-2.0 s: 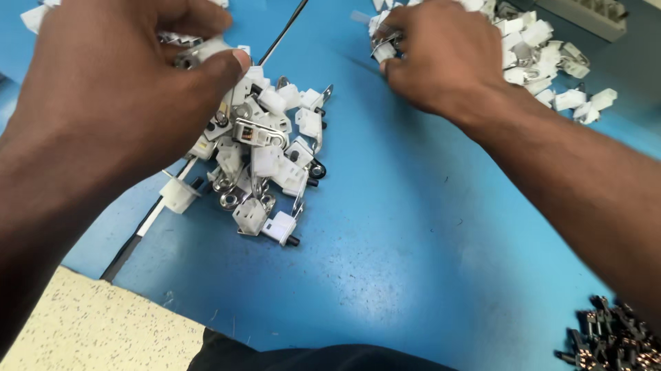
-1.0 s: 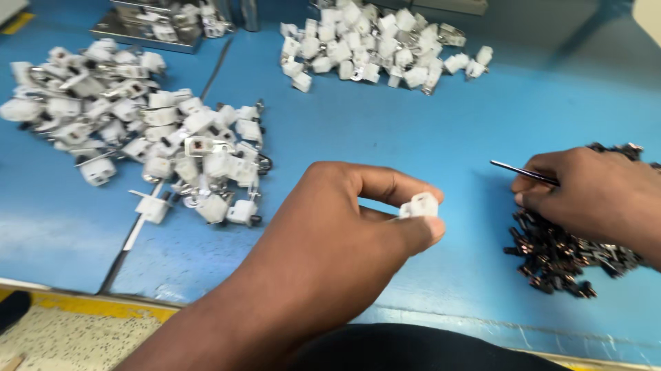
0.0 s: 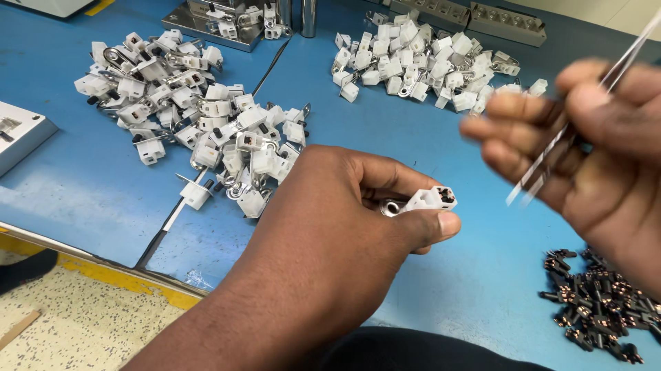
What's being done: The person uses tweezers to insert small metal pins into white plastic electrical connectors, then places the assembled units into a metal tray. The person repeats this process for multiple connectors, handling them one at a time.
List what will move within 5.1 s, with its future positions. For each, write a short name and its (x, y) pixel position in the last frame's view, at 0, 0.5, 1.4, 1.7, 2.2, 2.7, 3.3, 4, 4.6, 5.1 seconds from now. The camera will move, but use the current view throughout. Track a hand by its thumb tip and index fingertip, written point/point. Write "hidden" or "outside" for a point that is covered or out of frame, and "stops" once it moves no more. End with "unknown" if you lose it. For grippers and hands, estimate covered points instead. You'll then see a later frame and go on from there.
black metal tweezers: (584, 113) (543, 107) (497, 77) (349, 78) (499, 208) (582, 220) (500, 160) (548, 126) (493, 85) (340, 81)
white plastic connector: (429, 201) (420, 206) (337, 167) (235, 104) hidden hidden hidden hidden hidden hidden
white plastic connector: (349, 92) (349, 92) (349, 92) (347, 91) (399, 235) (450, 245) (394, 189) (406, 209) (402, 191) (238, 98)
left hand: (450, 226)/(438, 222) (450, 225)/(433, 212) (355, 179)/(350, 159) (248, 116)/(237, 85) (424, 267)/(401, 244) (483, 274)/(445, 258) (425, 211)/(387, 216) (432, 230)/(401, 221) (429, 214)/(404, 211) (239, 105)/(227, 98)
right hand: (581, 85)/(559, 79) (489, 82)/(488, 71) (474, 84)/(470, 69) (344, 98)/(360, 73) (482, 245)/(487, 246) (553, 242)/(553, 237) (423, 179)/(430, 175) (526, 102)/(502, 114) (411, 131)/(405, 119) (347, 95)/(349, 71)

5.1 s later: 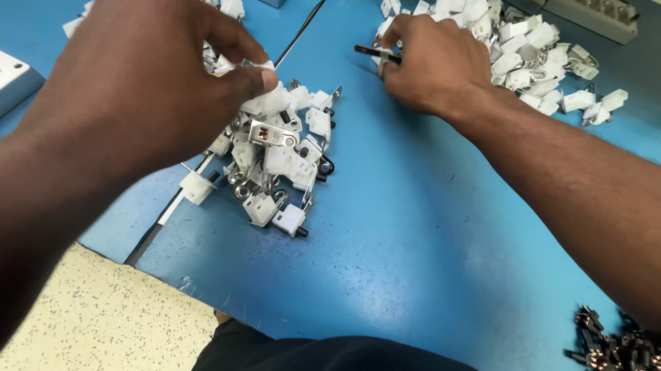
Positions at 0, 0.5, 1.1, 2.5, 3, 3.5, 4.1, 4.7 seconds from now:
black metal tweezers: (380, 55) (534, 264) (640, 272) outside outside (540, 100) (573, 313) outside
white plastic connector: (383, 59) (421, 259) (493, 314) (493, 236) (464, 234) (275, 85) (329, 80) (329, 80)
white plastic connector: hidden (561, 118) (561, 118) hidden hidden (524, 104) (451, 321) (533, 312)
small black and copper pin: hidden hidden (593, 274) (501, 233) hidden hidden hidden hidden
left hand: (259, 80)/(245, 67) (436, 282)/(415, 273) (495, 352)/(490, 313) (521, 275)/(489, 271) (489, 277)/(466, 286) (286, 109)/(268, 61) (468, 326)/(434, 318) (568, 368)/(535, 329)
right hand: (385, 74)/(392, 44) (470, 288)/(477, 249) (597, 292)/(598, 281) outside (656, 182)/(614, 156) (525, 112)/(542, 97) (483, 316)/(492, 286) (630, 261)/(599, 240)

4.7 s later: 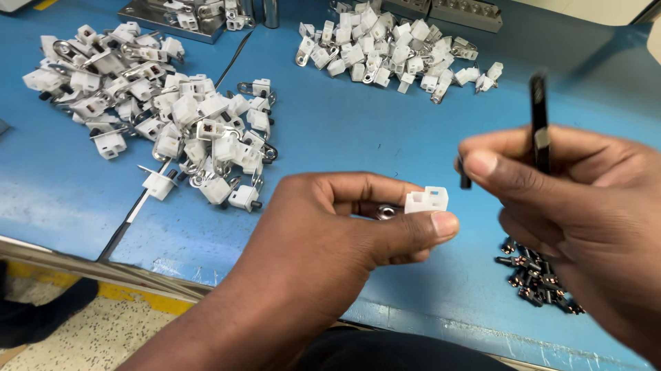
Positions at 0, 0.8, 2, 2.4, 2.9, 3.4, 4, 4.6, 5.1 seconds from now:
black metal tweezers: (540, 134) (514, 75) (443, 61) (433, 75) (482, 136) (554, 224) (537, 226) (510, 186) (490, 163)
white plastic connector: (426, 201) (400, 175) (318, 153) (196, 97) (232, 79) stops
white plastic connector: hidden hidden hidden (411, 86) (412, 91) (363, 255) (369, 232) (406, 214) (384, 198)
small black and copper pin: (464, 173) (413, 170) hidden hidden hidden hidden hidden hidden hidden
small black and copper pin: hidden hidden hidden hidden hidden hidden (502, 232) (414, 191) (399, 193)
left hand: (445, 222)/(437, 220) (413, 198)/(398, 187) (325, 160)/(319, 154) (208, 117)/(193, 86) (398, 186)/(389, 145) (399, 279)/(384, 280) (390, 262)/(373, 244) (454, 237)/(431, 238) (406, 227)/(388, 222)
right hand: (486, 155)/(475, 153) (536, 54)/(509, 46) (445, 48)/(437, 42) (416, 91)/(427, 98) (410, 95)/(432, 87) (489, 250)/(489, 227) (502, 246)/(502, 227) (450, 207)/(447, 188) (461, 185)/(449, 180)

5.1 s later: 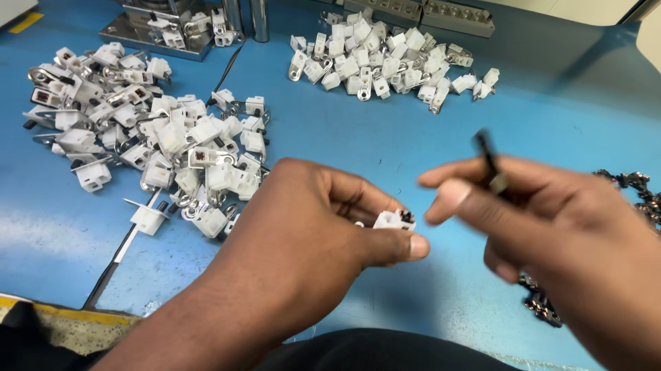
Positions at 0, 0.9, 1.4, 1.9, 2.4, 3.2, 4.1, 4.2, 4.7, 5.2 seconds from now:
black metal tweezers: (496, 177) (514, 109) (518, 95) (495, 99) (335, 75) (575, 236) (470, 188) (460, 172) (494, 73) (483, 98)
white plastic connector: (390, 222) (398, 218) (401, 197) (398, 203) (165, 96) hidden hidden hidden hidden hidden
white plastic connector: hidden hidden hidden hidden (332, 84) (386, 259) (385, 180) (378, 195) (395, 180) (395, 190)
small black and copper pin: (406, 216) (411, 212) (414, 193) hidden hidden hidden hidden hidden hidden hidden
left hand: (417, 254)/(395, 246) (433, 241)/(401, 241) (429, 218)/(405, 216) (421, 222)/(401, 212) (209, 98)/(172, 68) (406, 276)/(395, 263) (411, 193)/(401, 198) (396, 205)/(386, 214) (413, 197)/(404, 206) (407, 205)/(399, 214)
right hand: (467, 201)/(453, 195) (489, 84)/(463, 76) (543, 26)/(499, 31) (469, 87)/(447, 79) (335, 94)/(348, 71) (513, 255)/(520, 243) (408, 180)/(415, 178) (447, 139)/(428, 146) (525, 24)/(489, 27) (472, 41)/(441, 45)

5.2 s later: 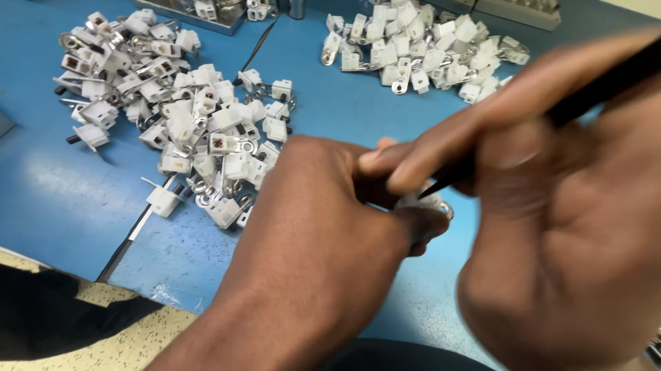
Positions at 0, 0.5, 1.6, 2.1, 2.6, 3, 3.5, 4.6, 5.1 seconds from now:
black metal tweezers: (547, 122) (506, 83) (611, 275) (618, 264) (596, 274) (578, 273) (588, 238) (565, 136) (441, 82)
white plastic connector: (421, 203) (215, 90) hidden hidden hidden hidden hidden hidden hidden
white plastic connector: hidden (489, 95) (419, 278) (429, 291) (450, 282) (436, 276) (450, 261) (423, 224) (246, 88)
small black and copper pin: hidden hidden hidden hidden hidden (519, 276) (512, 246) hidden hidden
left hand: (433, 223)/(422, 229) (232, 109)/(214, 64) (465, 313)/(448, 275) (454, 325)/(436, 301) (472, 315)/(460, 293) (456, 310)/(446, 291) (478, 289)/(460, 281) (449, 238)/(449, 239) (255, 103)/(255, 87)
right hand: (548, 51)/(505, 51) (486, 101)/(506, 95) (543, 292)/(558, 277) (550, 276)/(557, 269) (549, 283)/(559, 285) (536, 300)/(546, 280) (519, 230)/(521, 230) (532, 90)/(504, 76) (422, 90)/(432, 96)

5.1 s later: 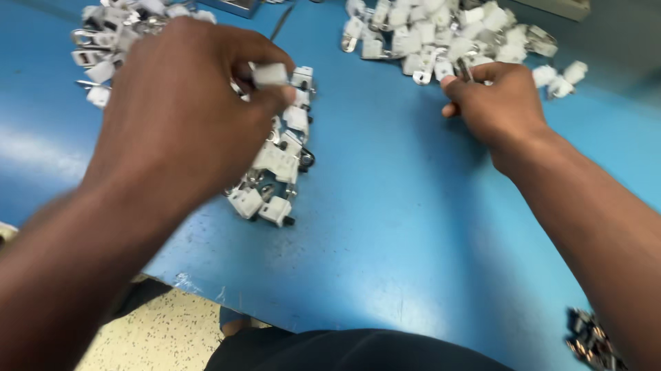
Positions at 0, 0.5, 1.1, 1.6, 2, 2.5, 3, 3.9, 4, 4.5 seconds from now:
black metal tweezers: (466, 72) (499, 175) (604, 275) (605, 277) outside outside (470, 105) (651, 322) outside hidden
white plastic connector: (445, 70) (444, 173) (511, 290) (508, 243) (500, 244) (509, 216) (337, 99) hidden hidden hidden
white plastic connector: hidden hidden hidden hidden hidden hidden hidden (425, 274) (433, 278) (489, 285)
small black and copper pin: hidden hidden hidden hidden (508, 227) (514, 207) hidden hidden hidden hidden
left hand: (278, 91)/(277, 74) (411, 192)/(382, 174) (509, 302)/(487, 286) (526, 256)/(497, 244) (502, 258)/(479, 232) (521, 241)/(497, 227) (339, 121)/(324, 101) (453, 293)/(432, 303) (460, 299)/(438, 308) (523, 323)/(492, 306)
right hand: (445, 81)/(454, 87) (450, 211)/(469, 183) (576, 305)/(592, 308) (540, 255)/(538, 220) outside outside (471, 73)/(471, 57) (571, 324)/(578, 304) (586, 346)/(594, 324) (526, 304)/(544, 295)

